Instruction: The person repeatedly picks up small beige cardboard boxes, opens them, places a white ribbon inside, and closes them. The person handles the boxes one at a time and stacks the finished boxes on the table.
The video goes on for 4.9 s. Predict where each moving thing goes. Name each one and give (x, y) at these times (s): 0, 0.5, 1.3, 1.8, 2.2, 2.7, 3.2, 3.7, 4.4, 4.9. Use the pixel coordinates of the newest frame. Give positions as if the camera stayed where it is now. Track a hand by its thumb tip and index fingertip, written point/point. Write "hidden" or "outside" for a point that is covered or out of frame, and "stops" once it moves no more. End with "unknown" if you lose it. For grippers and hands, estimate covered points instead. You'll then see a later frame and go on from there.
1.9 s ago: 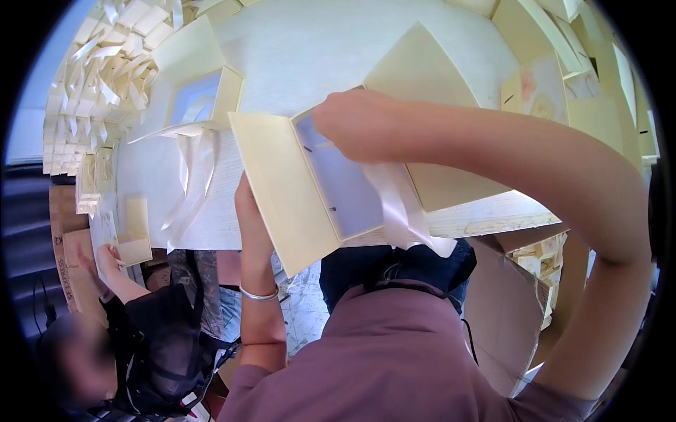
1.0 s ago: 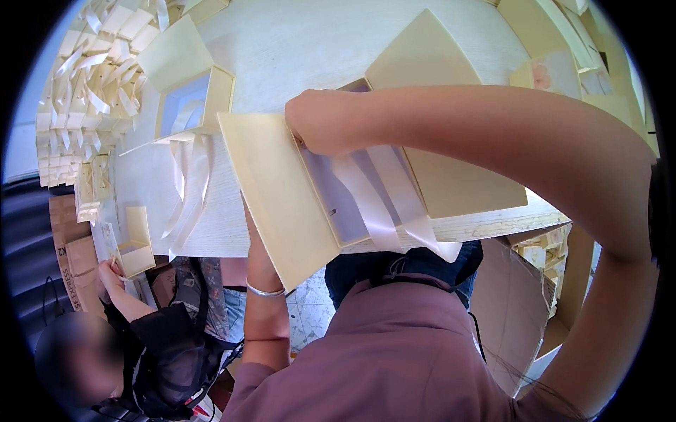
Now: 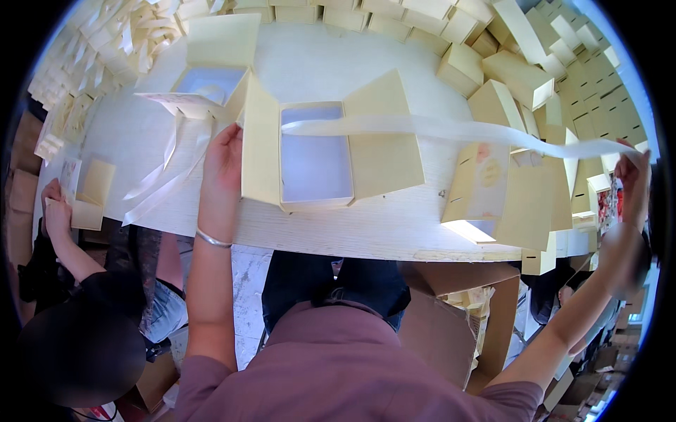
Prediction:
beige cardboard gift box: (315, 154) (373, 183) (363, 177) (361, 177) (362, 178) (360, 177) (362, 178) (362, 180) (339, 167) (348, 146)
white satin ribbon: (454, 130) (369, 172) (429, 103) (434, 104) (432, 103) (436, 103) (438, 104) (440, 105) (392, 158) (249, 196)
left hand: (236, 128)/(249, 124) (261, 148)/(264, 146) (311, 217)/(311, 202) (305, 217)/(307, 207) (311, 218)/(311, 207) (310, 219)/(310, 205) (313, 218)/(314, 204) (315, 218)/(314, 205) (243, 160)/(254, 154) (152, 226)/(160, 229)
right hand: (632, 150)/(624, 144) (389, 179)/(390, 188) (364, 206)/(365, 208) (359, 209)/(361, 212) (357, 210)/(362, 214) (355, 216)/(350, 219) (345, 214)/(353, 219) (348, 214)/(355, 220) (354, 257)/(348, 223) (374, 202)/(387, 181)

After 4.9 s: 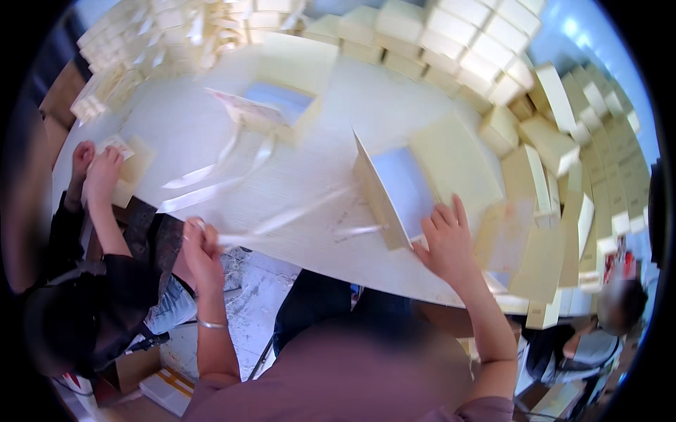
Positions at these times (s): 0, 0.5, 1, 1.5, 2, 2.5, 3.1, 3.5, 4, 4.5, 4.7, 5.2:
beige cardboard gift box: (401, 192) (276, 115) (226, 155) stops
white satin ribbon: (290, 216) (250, 200) (209, 231) stops
beige cardboard gift box: (399, 23) (399, 23) (399, 23) (374, 2) (393, 239) (382, 233) (360, 235) (389, 226) (397, 227) (408, 239) stops
white satin ribbon: hidden hidden hidden hidden hidden hidden hidden (389, 232) (389, 232) (444, 176) (563, 154) (641, 220)
left hand: (195, 220)/(203, 226) (215, 272)/(219, 277) (314, 278)/(313, 273) (326, 261)/(326, 259) (348, 263)/(350, 242) (369, 253)/(376, 205) (328, 215)/(340, 213) (330, 207)/(341, 204) (343, 193)/(340, 176) (456, 215)/(452, 166) (469, 185)/(460, 205) (445, 148)/(441, 169)
right hand: (413, 246)/(428, 229) (313, 161)/(301, 109) (389, 55)/(372, 27) (383, 25)/(372, 2) (446, 182)/(457, 166) (419, 181)/(440, 163) (373, 174)/(387, 170) (462, 176)/(457, 156) (402, 225)/(390, 191) (448, 196)/(433, 190) (587, 179)/(575, 169) unknown

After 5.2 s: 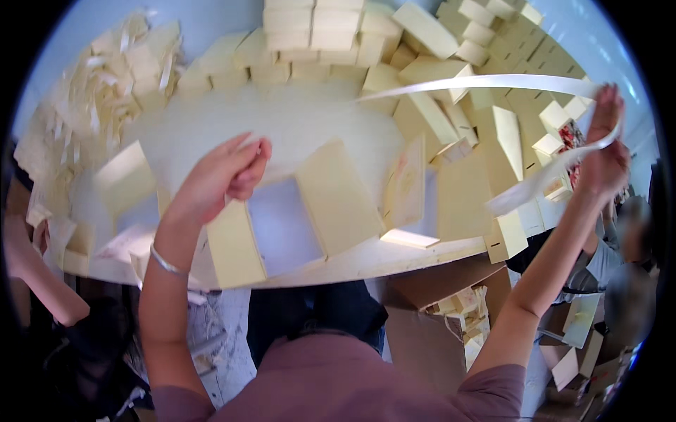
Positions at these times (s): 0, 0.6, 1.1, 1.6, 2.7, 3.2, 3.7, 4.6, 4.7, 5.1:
beige cardboard gift box: (283, 224) (283, 224) (283, 224) (278, 232) (285, 222) (280, 208) (268, 213) (268, 213) (268, 213) (278, 208)
white satin ribbon: (549, 84) (340, 304) (280, 187) (318, 277) (299, 244) (397, 152) (364, 169) (257, 205) (286, 171) (284, 174)
left hand: (262, 138)/(271, 157) (305, 205)/(321, 211) (260, 182)/(260, 198) (240, 227)/(237, 216) (235, 210)/(238, 201) (223, 189)/(234, 182) (185, 189)/(192, 188) (226, 215)/(219, 210) (209, 214)/(201, 202) (240, 236)/(238, 225)
right hand: (622, 150)/(619, 100) (293, 218)/(252, 187) (281, 192)/(282, 191) (269, 212)/(262, 213) (282, 215)/(271, 201) (585, 133)/(568, 117) (359, 34)/(357, 48) (245, 215)/(254, 215) (272, 219)/(277, 221) (270, 229)/(265, 228)

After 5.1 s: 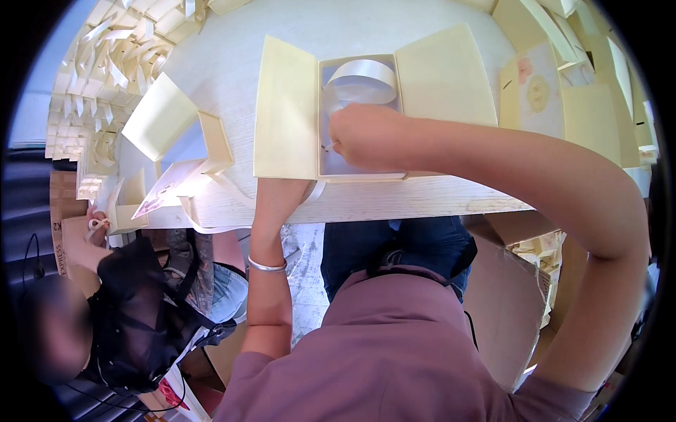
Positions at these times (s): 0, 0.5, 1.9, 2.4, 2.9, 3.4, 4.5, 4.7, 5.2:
beige cardboard gift box: (361, 118) (358, 116) (197, 98) stops
white satin ribbon: (361, 76) (360, 75) (246, 183) (200, 188) stops
beige cardboard gift box: hidden hidden hidden hidden hidden (400, 51) (360, 151) (367, 153) (385, 145)
white satin ribbon: hidden hidden hidden hidden hidden hidden (340, 175) (340, 175) (362, 135)
left hand: (312, 157)/(309, 144) (311, 158)/(308, 145) (311, 260)/(303, 253) (353, 193)/(348, 188) (342, 183)/(337, 182) (329, 206)/(304, 189) (278, 154)/(294, 142) (278, 158)/(292, 144) (286, 141)/(290, 119)
right hand: (352, 146)/(345, 145) (337, 146)/(329, 147) (245, 107)/(209, 84) unknown

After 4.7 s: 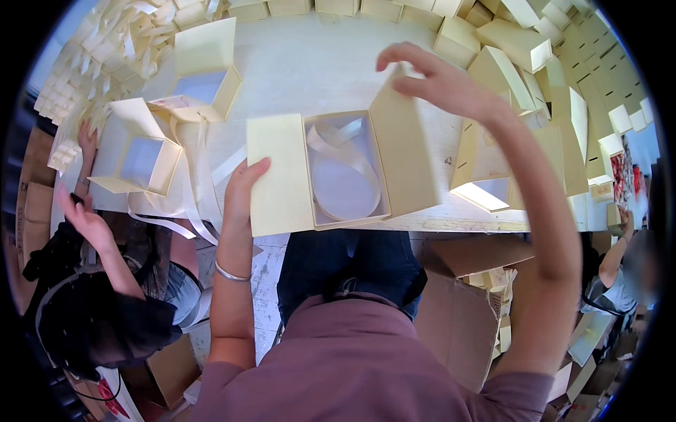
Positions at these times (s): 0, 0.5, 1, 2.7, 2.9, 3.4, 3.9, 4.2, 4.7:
beige cardboard gift box: (343, 169) (360, 164) (359, 160) stops
white satin ribbon: (343, 158) (346, 148) (415, 29) (347, 130) (333, 138) (349, 151) (482, 137) (390, 166) (434, 208)
left hand: (267, 158)/(280, 150) (283, 141)/(285, 126) (365, 99)/(367, 96) (279, 148)/(278, 134) (302, 171)/(301, 164) (307, 157)/(304, 153) (251, 116)/(259, 112) (239, 159)/(246, 155) (235, 162)/(235, 152)
right hand: (397, 89)/(384, 74) (357, 148)/(366, 146) (474, 62)/(443, 79) (354, 133)/(363, 146) (344, 145)/(347, 152) (366, 169)/(334, 147) unknown

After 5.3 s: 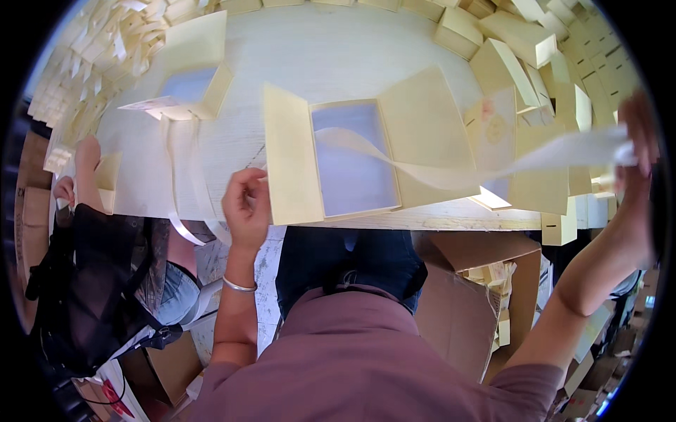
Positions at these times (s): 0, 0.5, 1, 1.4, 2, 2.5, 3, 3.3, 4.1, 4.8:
beige cardboard gift box: (354, 158) (354, 158) (354, 158) (354, 158) (354, 158) (347, 159) (344, 155) (349, 150) (188, 82) (187, 94)
white satin ribbon: (454, 177) (358, 199) (354, 196) (356, 197) (359, 185) (346, 144) (349, 139) (346, 172) (198, 160) (198, 160)
left hand: (264, 182)/(262, 176) (240, 162)/(226, 122) (287, 134)/(291, 102) (288, 104)/(293, 91) (235, 114)/(226, 101) (295, 213)/(293, 198) (275, 188)/(273, 173) (177, 169)/(185, 160) (263, 272)/(259, 270) (322, 199)/(319, 202)
right hand: (635, 110)/(605, 71) (350, 149)/(371, 150) (352, 132)/(374, 135) (352, 131)/(370, 131) (341, 158)/(347, 163) (353, 185)/(350, 187) (343, 196)/(333, 174) (339, 235)/(340, 200) (214, 101)/(193, 78) outside

